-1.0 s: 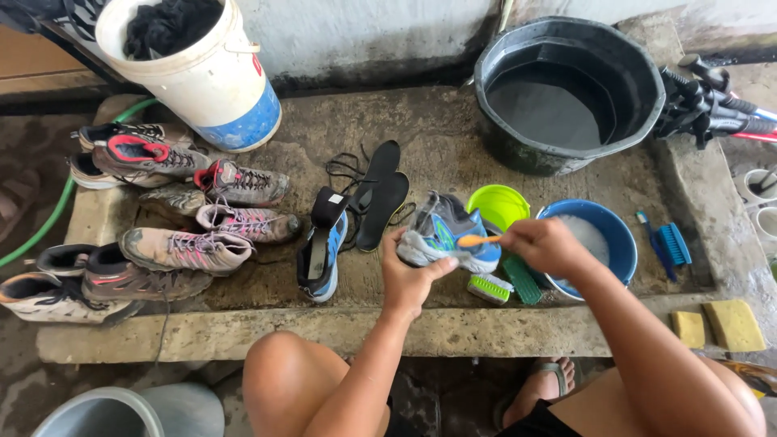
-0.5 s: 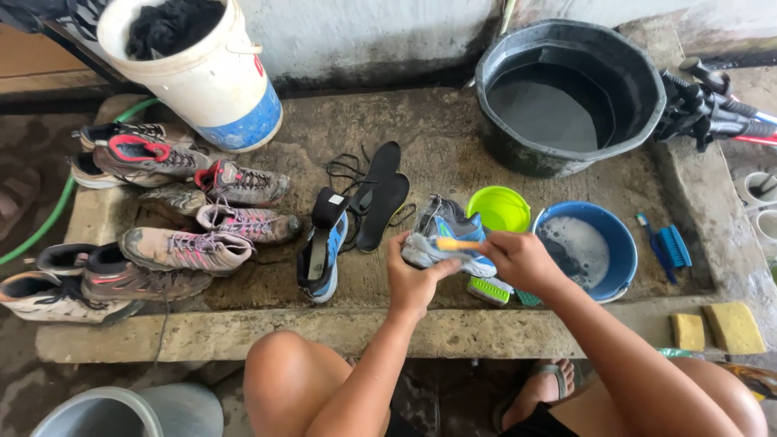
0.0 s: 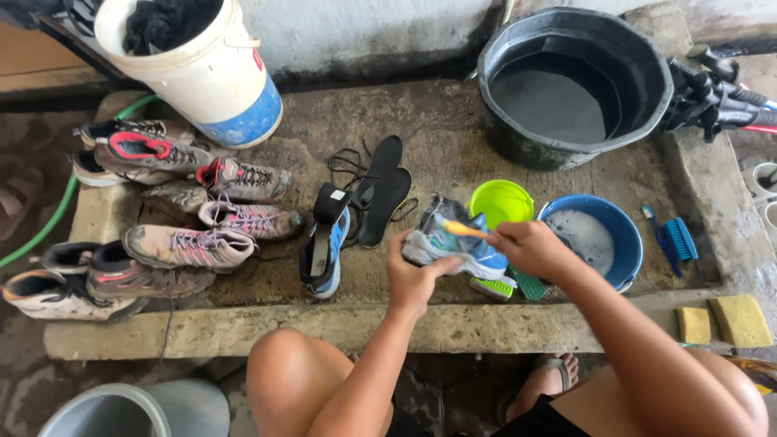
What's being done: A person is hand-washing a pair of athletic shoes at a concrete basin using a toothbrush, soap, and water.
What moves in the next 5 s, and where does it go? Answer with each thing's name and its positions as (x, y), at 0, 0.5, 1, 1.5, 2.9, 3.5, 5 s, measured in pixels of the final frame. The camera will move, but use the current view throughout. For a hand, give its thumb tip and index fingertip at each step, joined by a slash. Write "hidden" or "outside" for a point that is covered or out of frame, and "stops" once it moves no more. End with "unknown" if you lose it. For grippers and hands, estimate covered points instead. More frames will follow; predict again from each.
blue and gray running shoe: (454, 240) (451, 238) (450, 238) (450, 234) (453, 236) (454, 237) (414, 247)
orange toothbrush: (474, 232) (480, 249) (459, 248) (470, 245) (475, 249) (489, 245) (568, 226)
left hand: (467, 258)/(419, 231) (457, 261)/(415, 230) (466, 265)/(419, 233) (453, 255)/(411, 233) (449, 254)/(413, 235) (443, 257)/(408, 232) (363, 219)/(368, 207)
right hand: (489, 240)/(501, 252) (497, 248)/(511, 260) (471, 253)/(483, 260) (483, 243)/(489, 251) (490, 249)/(492, 258) (497, 249)/(509, 255) (564, 222)/(597, 257)

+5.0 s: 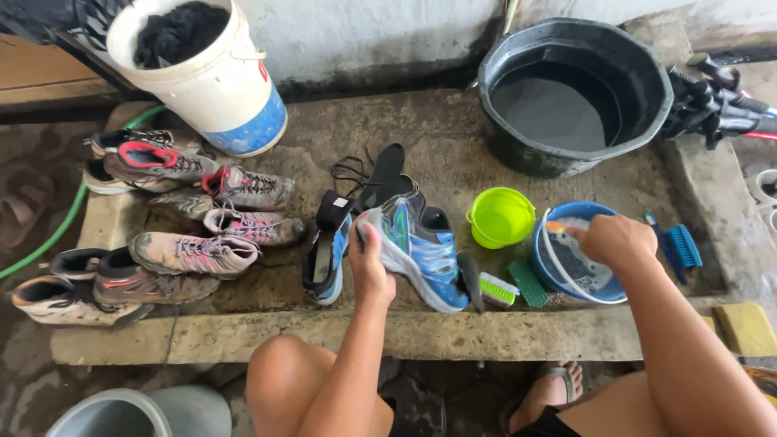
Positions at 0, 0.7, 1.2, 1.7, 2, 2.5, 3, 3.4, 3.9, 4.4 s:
blue and gray running shoe: (416, 252) (434, 277) (435, 281) (439, 284) (444, 285) (445, 287) (447, 285) (443, 284) (448, 282) (443, 257)
orange toothbrush: (571, 229) (480, 268) (485, 277) (472, 284) (467, 288) (492, 233) (499, 230) (491, 247) (475, 258) (555, 220)
left hand: (365, 225)/(370, 213) (387, 220)/(391, 210) (399, 219)/(403, 209) (412, 228)/(413, 215) (423, 232)/(419, 220) (432, 234)/(423, 222) (435, 238)/(424, 221) (432, 239)/(419, 221) (451, 248)/(433, 225) (439, 237)/(410, 216)
right hand: (567, 226)/(600, 260) (489, 262)/(504, 265) (490, 273)/(501, 272) (478, 277)/(492, 278) (469, 281)/(489, 276) (509, 231)/(518, 235) (515, 230)/(521, 238) (504, 245)/(513, 251) (492, 253)/(507, 259) (569, 227)/(574, 232)

